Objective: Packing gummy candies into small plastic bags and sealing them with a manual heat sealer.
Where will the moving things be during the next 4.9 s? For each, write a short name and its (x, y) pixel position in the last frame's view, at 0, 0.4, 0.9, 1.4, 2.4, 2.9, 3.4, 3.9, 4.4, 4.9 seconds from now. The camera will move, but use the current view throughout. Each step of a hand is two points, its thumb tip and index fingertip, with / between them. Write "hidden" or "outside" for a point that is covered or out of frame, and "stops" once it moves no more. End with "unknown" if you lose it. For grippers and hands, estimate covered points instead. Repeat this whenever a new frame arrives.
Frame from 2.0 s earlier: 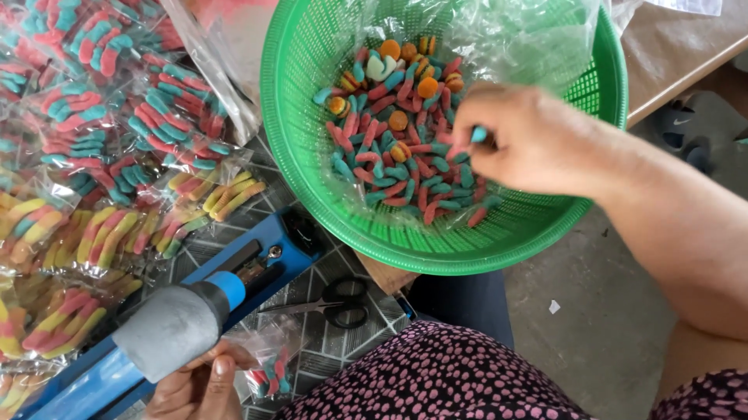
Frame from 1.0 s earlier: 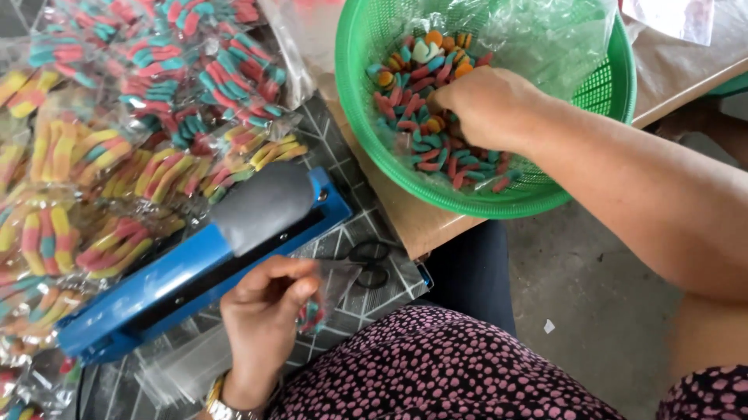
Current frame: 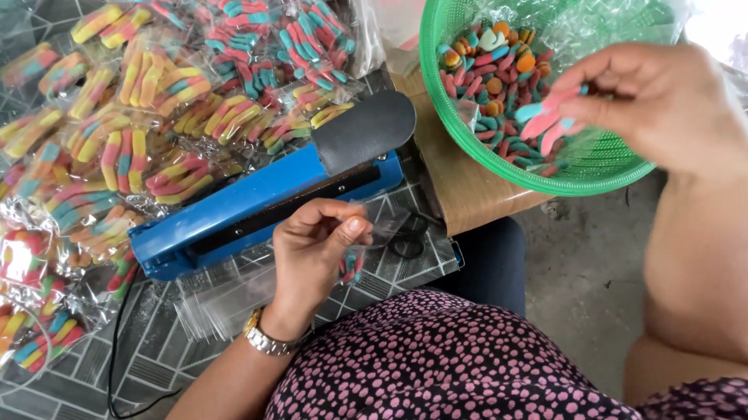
clear plastic candy bag: (360, 251) (371, 244) (372, 240) (370, 240) (371, 236) (369, 237) (374, 245) (364, 242) (373, 238) (386, 254)
bunch of pink and blue gummy worms: (547, 120) (442, 186) (403, 203) (398, 200) (377, 219) (373, 210) (378, 218) (371, 233) (375, 230) (390, 250)
left hand: (361, 224)/(360, 212) (371, 223)/(376, 219) (369, 226)/(375, 204) (368, 227)/(375, 204) (382, 226)/(385, 208) (381, 227)/(380, 201) (380, 235)/(380, 193) (400, 245)/(371, 179) (399, 245)/(390, 213) (401, 271)/(399, 234)
right hand: (560, 110)/(557, 89) (462, 176)/(456, 160) (425, 200)/(430, 191) (417, 197)/(411, 184) (401, 205)/(356, 197) (389, 203)/(370, 175) (396, 199)/(363, 208) (375, 228)/(374, 223) (386, 210)/(390, 220) (412, 223)/(415, 242)

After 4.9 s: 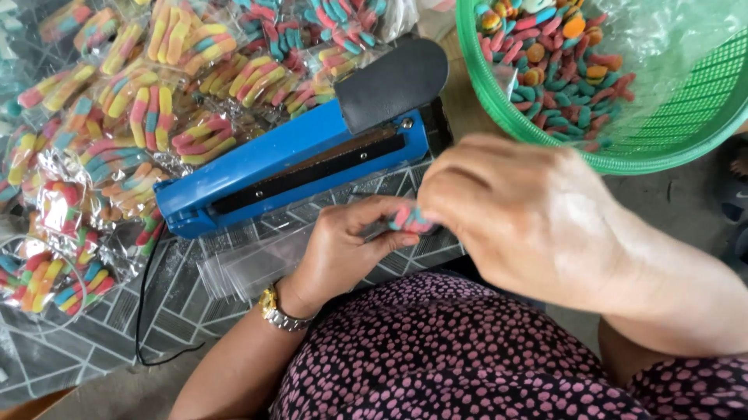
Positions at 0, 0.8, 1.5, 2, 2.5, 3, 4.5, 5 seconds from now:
clear plastic candy bag: (407, 224) (389, 218) (332, 217) (335, 212) (340, 243) (326, 217) stops
bunch of pink and blue gummy worms: (410, 219) (394, 224) (322, 193) (326, 185) (323, 191) (321, 197) stops
blue heat sealer with black-handled lever: (294, 152) (294, 152) (294, 152) (294, 152) (294, 152) (292, 162) (300, 166) (300, 167)
left hand: (420, 245)/(421, 206) (406, 255)/(397, 238) (329, 208)/(328, 213) (331, 203)/(333, 204) (329, 216)/(332, 226) (323, 212)/(334, 213) (333, 225)/(340, 212) (334, 223)/(334, 231)
right hand: (437, 190)/(438, 210) (392, 199)/(383, 193) (328, 220)/(302, 166) (333, 215)/(322, 161) (308, 239)/(297, 199) (286, 97)/(313, 52) (319, 103)/(339, 96) (320, 104)/(335, 92)

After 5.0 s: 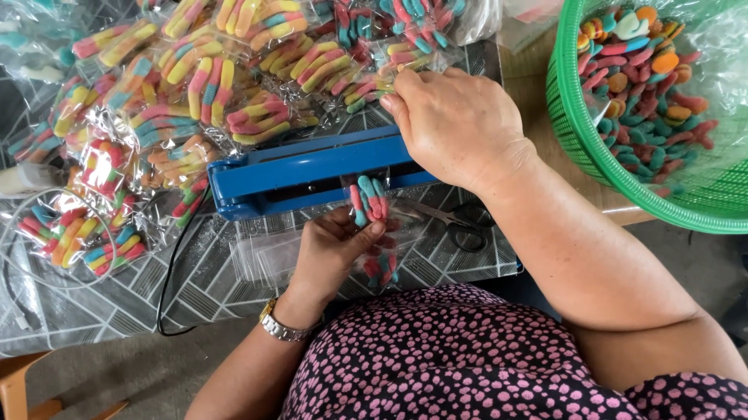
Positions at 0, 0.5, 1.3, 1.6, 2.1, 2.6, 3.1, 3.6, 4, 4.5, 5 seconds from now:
bunch of pink and blue gummy worms: (368, 201) (368, 200) (369, 200) (370, 201) (371, 200) (370, 200) (371, 199) (363, 203) (370, 201) (364, 206) (383, 214)
blue heat sealer with black-handled lever: (353, 165) (351, 164) (351, 165) (353, 165) (360, 157) (361, 159) (364, 149) stops
left hand: (382, 229)/(380, 236) (383, 227)/(389, 218) (383, 229)/(388, 220) (385, 229)/(392, 218) (388, 223)/(392, 228) (386, 223)/(390, 220) (382, 222)/(390, 217) (380, 224)/(386, 220) (381, 224)/(387, 218) (380, 224)/(385, 214) (392, 242)/(394, 223)
right hand: (390, 104)/(404, 92) (390, 104)/(401, 87) (394, 102)/(404, 91) (394, 103)/(406, 94) (395, 99)/(404, 73) (403, 86)/(420, 97) (423, 185)/(408, 169) (390, 197)/(360, 165) (415, 191)/(378, 163) (384, 197)/(352, 167) (426, 202)/(410, 190)

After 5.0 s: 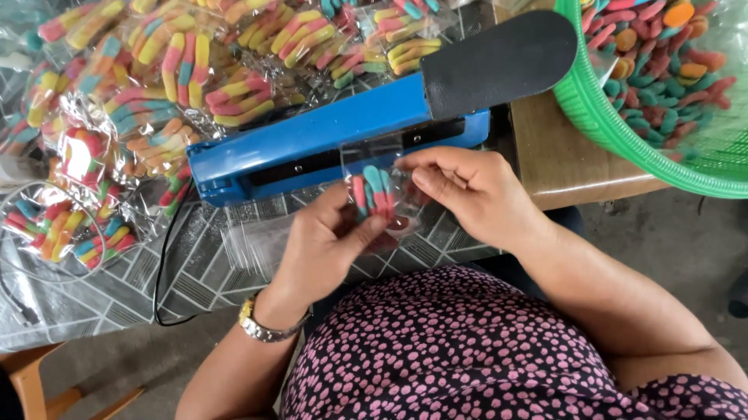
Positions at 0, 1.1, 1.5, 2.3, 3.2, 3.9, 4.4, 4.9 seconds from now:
clear plastic candy bag: (375, 196) (314, 205) (322, 210) stops
bunch of pink and blue gummy worms: (373, 192) (308, 183) (314, 190) stops
blue heat sealer with black-handled lever: (351, 125) (351, 125) (346, 132) (348, 136) (347, 137) (347, 138) (347, 136) (337, 141)
left hand: (383, 222)/(386, 202) (323, 207)/(331, 203) (330, 211)/(341, 204) (331, 217)/(337, 196) (330, 216)/(337, 198) (331, 214)/(338, 198) (331, 213)/(341, 199) (330, 215)/(336, 206)
right hand: (417, 178)/(401, 166) (432, 230)/(417, 204) (406, 30)/outside (394, 63)/(427, 40) (402, 60)/(426, 54) (405, 60)/(424, 56) (404, 45)/(429, 64) (438, 34)/(454, 48)

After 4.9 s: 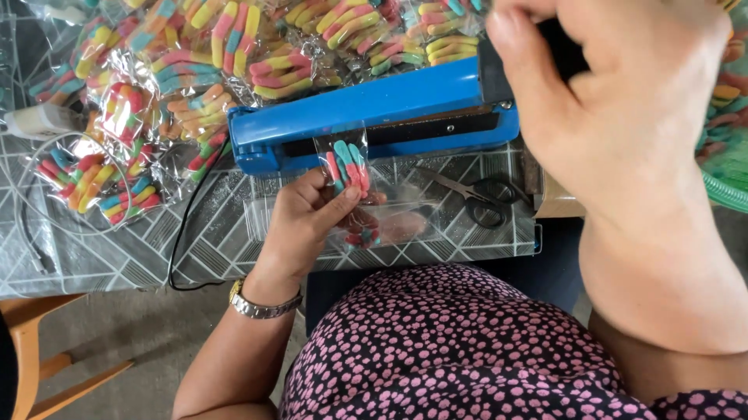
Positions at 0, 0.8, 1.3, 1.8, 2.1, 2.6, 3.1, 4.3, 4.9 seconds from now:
clear plastic candy bag: (352, 190) (348, 191) (346, 195) (351, 192) (350, 193) (350, 194) (375, 210) (412, 179) (435, 200)
bunch of pink and blue gummy worms: (347, 167) (345, 168) (339, 172) (346, 168) (345, 168) (346, 177) (375, 198) (412, 177) (438, 180)
black-handled scissors: (472, 195) (472, 195) (472, 195) (472, 195) (472, 195) (472, 195) hidden (475, 205) (508, 256)
left hand: (358, 191)/(363, 185) (357, 186)/(366, 181) (358, 188)/(364, 181) (358, 186)/(366, 183) (369, 185)/(366, 176) (373, 195)/(370, 185) (385, 220)/(383, 204) (402, 234)/(421, 177) (409, 245)/(445, 173)
right hand: (502, 10)/(511, 30) (385, 161)/(354, 130) (371, 166)/(321, 135) (362, 147)/(381, 119) (367, 144)/(362, 120) (354, 166)/(341, 163) (394, 188)/(424, 130) (489, 229)/(493, 192) (519, 301)/(489, 248)

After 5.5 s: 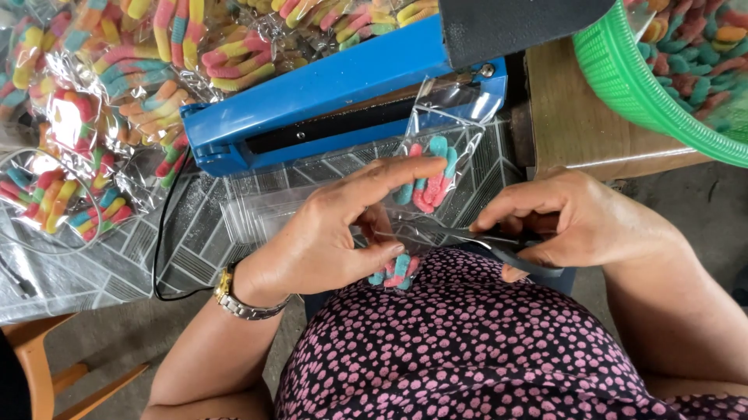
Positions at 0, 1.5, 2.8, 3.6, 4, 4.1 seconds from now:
clear plastic candy bag: (423, 196) (422, 201) (423, 208) (382, 219) outside hidden
bunch of pink and blue gummy worms: (427, 175) (426, 187) (426, 194) (377, 228) outside hidden
black-handled scissors: (485, 241) (459, 243) (446, 245) (488, 183) (449, 162) (452, 161)
left hand: (400, 245)/(436, 167) (403, 249)/(437, 172) (406, 254)/(435, 177) (354, 273)/(384, 226) outside outside
right hand: (504, 278)/(475, 232) (481, 279)/(449, 230) (471, 283)/(433, 234) (499, 195)/(470, 174) (465, 187)/(466, 165) (462, 189)/(466, 175)

